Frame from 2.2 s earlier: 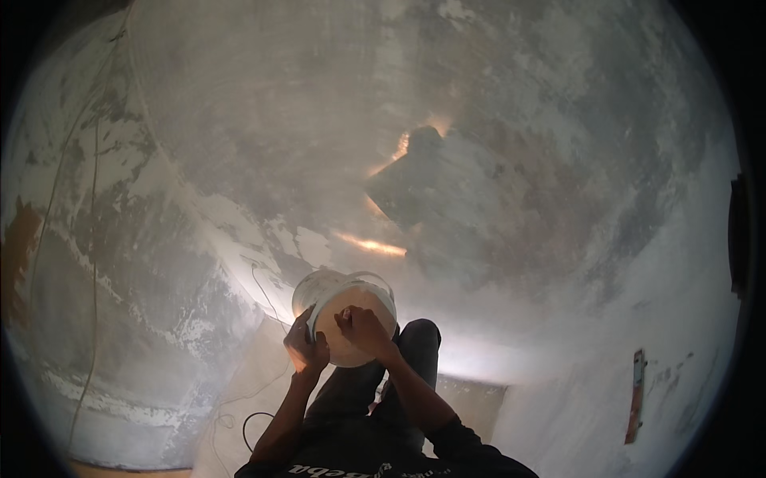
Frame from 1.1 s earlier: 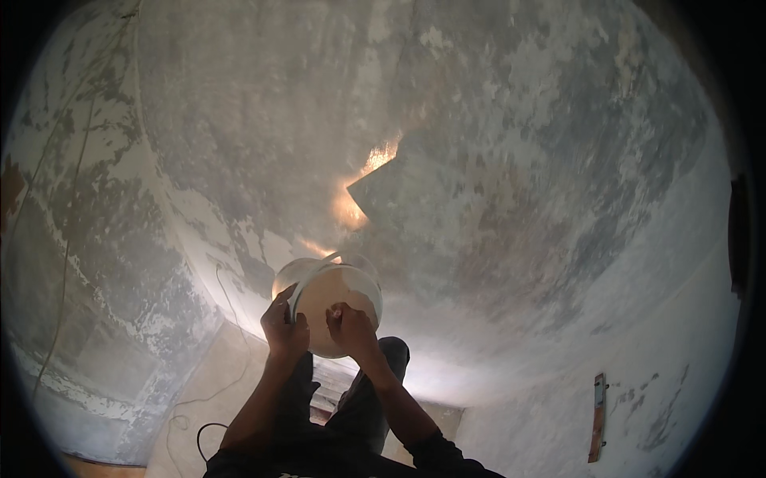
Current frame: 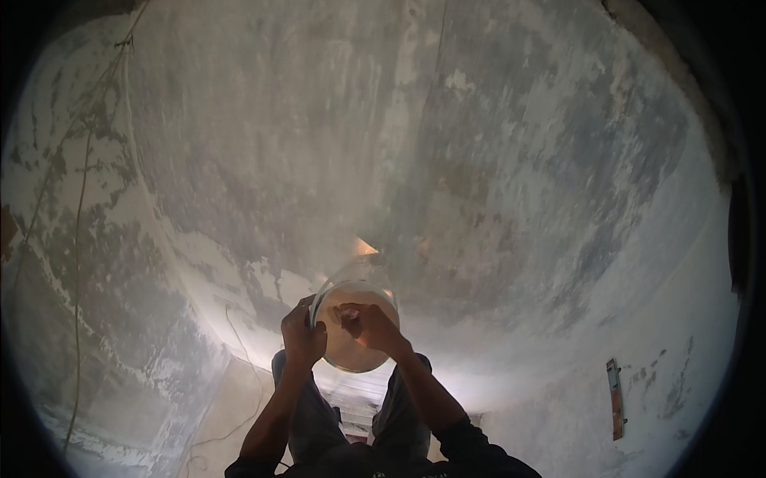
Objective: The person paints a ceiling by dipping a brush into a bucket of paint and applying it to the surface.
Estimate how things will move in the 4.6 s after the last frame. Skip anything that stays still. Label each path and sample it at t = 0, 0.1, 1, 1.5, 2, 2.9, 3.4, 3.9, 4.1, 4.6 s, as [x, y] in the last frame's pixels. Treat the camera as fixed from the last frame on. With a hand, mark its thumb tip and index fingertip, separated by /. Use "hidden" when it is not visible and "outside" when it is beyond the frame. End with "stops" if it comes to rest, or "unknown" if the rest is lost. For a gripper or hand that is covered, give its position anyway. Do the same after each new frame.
white paint bucket: [357, 326] [352, 324] [355, 329] [346, 321] [346, 311] [377, 220] stops
paintbrush: [345, 314] [344, 313] [350, 315] [370, 311] [389, 290] outside [463, 28] outside outside [460, 35]
left hand: [318, 324]/[318, 299] [314, 323]/[314, 299] [324, 327]/[321, 309] [314, 315]/[311, 300] [320, 297]/[318, 282] [338, 167]/[342, 160] [344, 161]/[347, 157] [343, 157]/[347, 150] [350, 159]/[354, 151] [354, 162]/[357, 154]
right hand: [345, 318]/[342, 312] [352, 311]/[346, 313] [360, 312]/[345, 309] [374, 319]/[372, 305] [396, 297]/[394, 288] outside [471, 19]/[469, 16] outside outside [466, 27]/[463, 22]

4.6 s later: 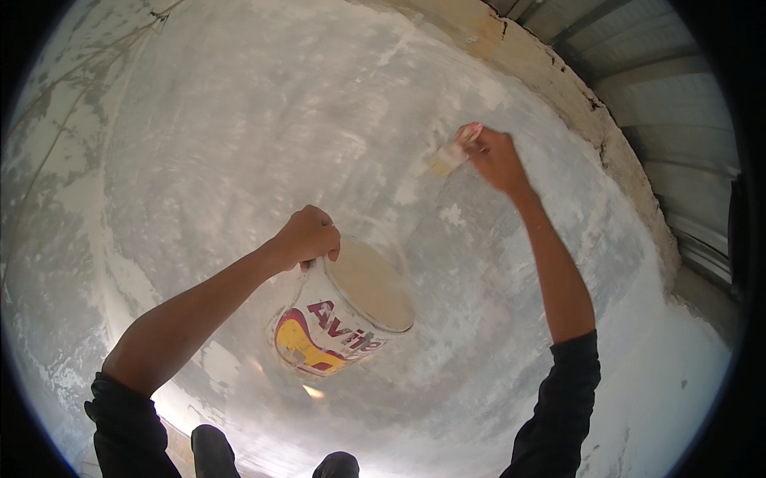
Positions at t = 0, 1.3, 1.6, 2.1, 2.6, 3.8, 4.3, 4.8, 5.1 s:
white paint bucket: [342, 306] [345, 324] [343, 323] [339, 331] [342, 331] [337, 343] [328, 354] [326, 348] [313, 365]
paintbrush: [455, 151] [474, 144] [477, 134] [425, 218] [462, 141] [419, 237] [407, 249] [424, 219] [364, 307]
left hand: [330, 251]/[332, 242] [328, 271]/[325, 270] [328, 276]/[328, 272] [325, 284]/[323, 281] [322, 289]/[319, 282] [306, 310]/[305, 300] [303, 328]/[301, 319] [298, 331]/[294, 317] [290, 354]/[287, 340]
right hand: [463, 145]/[460, 138] [483, 136]/[479, 133] [480, 148]/[477, 141] [433, 210]/[431, 209] [464, 155]/[460, 145] [414, 261]/[409, 250] [419, 241]/[418, 241] [421, 238]/[419, 230] [365, 326]/[361, 315]

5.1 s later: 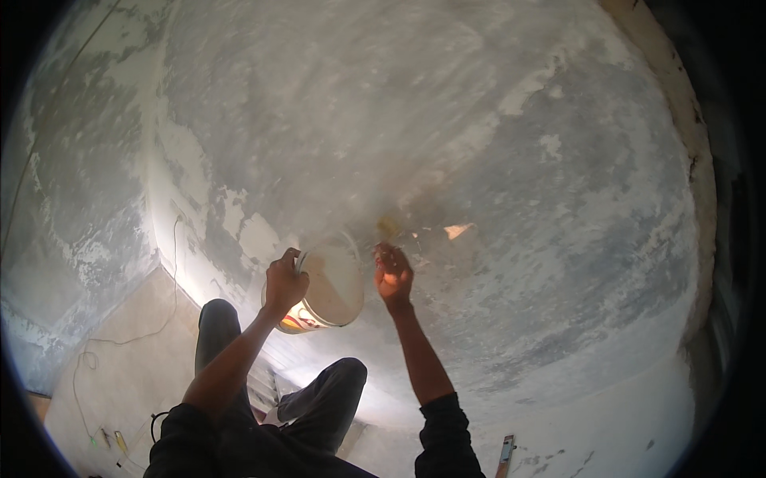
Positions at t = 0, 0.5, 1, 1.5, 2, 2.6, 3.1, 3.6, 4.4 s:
white paint bucket: [321, 289] [308, 292] [289, 294] [285, 297] [281, 290] [272, 295] [274, 296] [270, 296] [279, 302]
paintbrush: [387, 241] [432, 198] [362, 250] [373, 235] [366, 247] [327, 262] [359, 244] [324, 267] [325, 273]
left hand: [301, 275]/[301, 259] [289, 282]/[288, 265] [273, 289]/[271, 272] [267, 292]/[265, 276] [262, 290]/[258, 273] [259, 291]/[254, 273] [256, 295]/[251, 280] [250, 294]/[246, 278] [255, 299]/[255, 279]
right hand: [382, 260]/[380, 251] [438, 214]/[437, 206] [356, 270]/[357, 259] [380, 245]/[379, 239] [357, 272]/[353, 261] [336, 270]/[333, 266] [349, 274]/[347, 269] [325, 272]/[324, 268] [333, 284]/[332, 278]

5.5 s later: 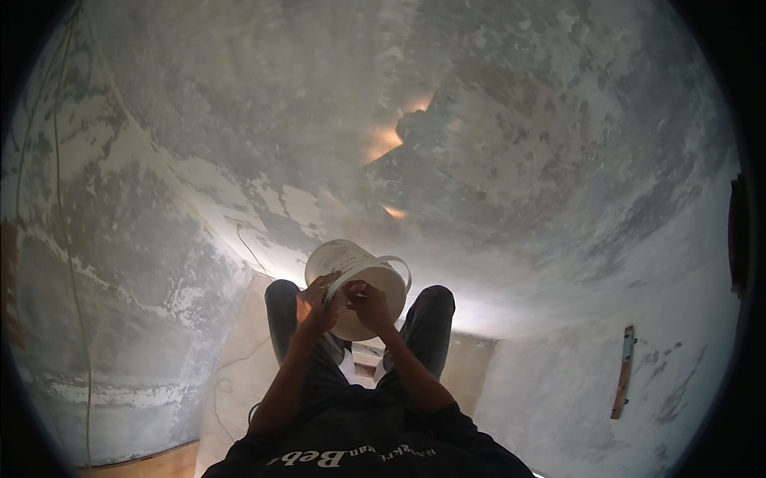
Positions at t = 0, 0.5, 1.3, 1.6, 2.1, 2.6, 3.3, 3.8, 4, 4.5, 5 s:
white paint bucket: [357, 287] [357, 289] [376, 309] [381, 313] [379, 307] [361, 293] [344, 281] [328, 274] [314, 275] [296, 280] [309, 280]
paintbrush: [351, 295] [370, 284] [369, 301] [373, 298] [368, 313] [362, 300] [380, 295] [390, 245] [379, 241] [376, 202] [376, 224]
left hand: [335, 293]/[338, 273] [337, 292]/[340, 270] [352, 304]/[354, 285] [355, 310]/[356, 289] [352, 304]/[349, 285] [332, 293]/[326, 277] [322, 288]/[316, 269] [295, 287]/[286, 270] [280, 289]/[269, 269] [264, 293]/[254, 276] [279, 294]/[268, 275]
right hand: [350, 292]/[347, 289] [370, 279]/[369, 275] [365, 297]/[361, 293] [370, 294]/[367, 292] [372, 309]/[368, 305] [383, 298]/[379, 294] [402, 309]/[399, 308] [394, 269]/[390, 263] [381, 259]/[378, 256] [374, 219]/[369, 221] [375, 243]/[370, 243]

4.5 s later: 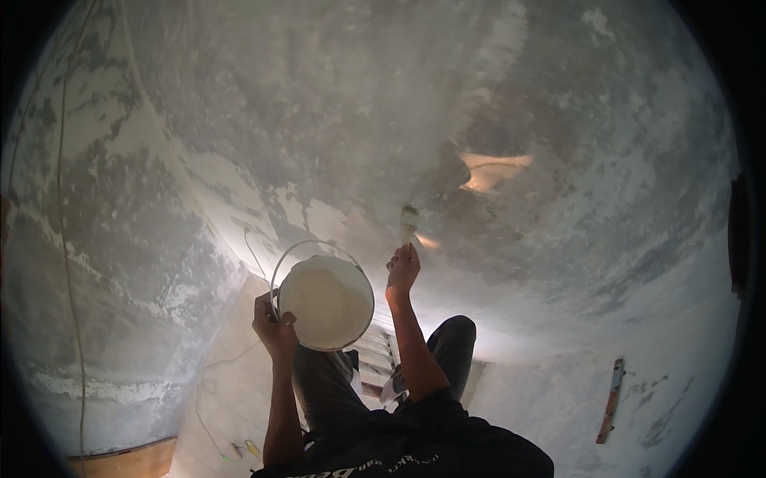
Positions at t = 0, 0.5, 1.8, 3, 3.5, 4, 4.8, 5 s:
white paint bucket: [326, 304] [337, 304] [361, 306] [353, 290] [373, 290] [352, 275] [330, 280] [331, 279]
paintbrush: [408, 228] [397, 248] [409, 246] [421, 240] [499, 50] [433, 191] [443, 115] [437, 145]
left hand: [289, 314]/[278, 295] [303, 316]/[291, 294] [321, 314]/[315, 295] [312, 298]/[305, 279] [330, 294]/[325, 274] [309, 282]/[301, 261] [287, 291]/[277, 268] [289, 292]/[278, 269]
right hand: [404, 246]/[399, 246] [394, 267]/[388, 266] [409, 260]/[402, 261] [417, 249]/[412, 250] [507, 72]/[492, 61] [432, 211]/[418, 212] [434, 148]/[424, 141] [430, 174]/[418, 167]

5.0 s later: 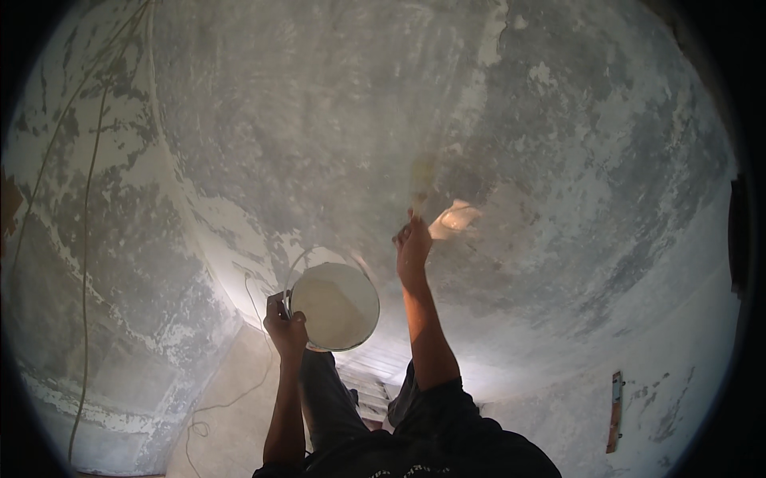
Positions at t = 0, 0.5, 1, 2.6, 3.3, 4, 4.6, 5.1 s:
white paint bucket: [334, 306] [352, 307] [346, 303] [392, 354] [389, 342] [380, 340] stops
paintbrush: [419, 191] [402, 270] [436, 123] [397, 346] hidden hidden [368, 350] [368, 350]
left hand: [296, 316]/[287, 297] [300, 317]/[291, 297] [308, 302]/[302, 282] [368, 351]/[374, 331] [362, 353]/[367, 335] [360, 348]/[363, 330] [351, 347]/[350, 327] [350, 348]/[350, 327]
right hand: [414, 216]/[404, 211] [378, 279]/[374, 282] [440, 119]/[441, 119] [392, 354]/[392, 350] [383, 345]/[379, 353] [384, 337]/[381, 340] [374, 349]/[370, 353] [372, 352]/[368, 347]

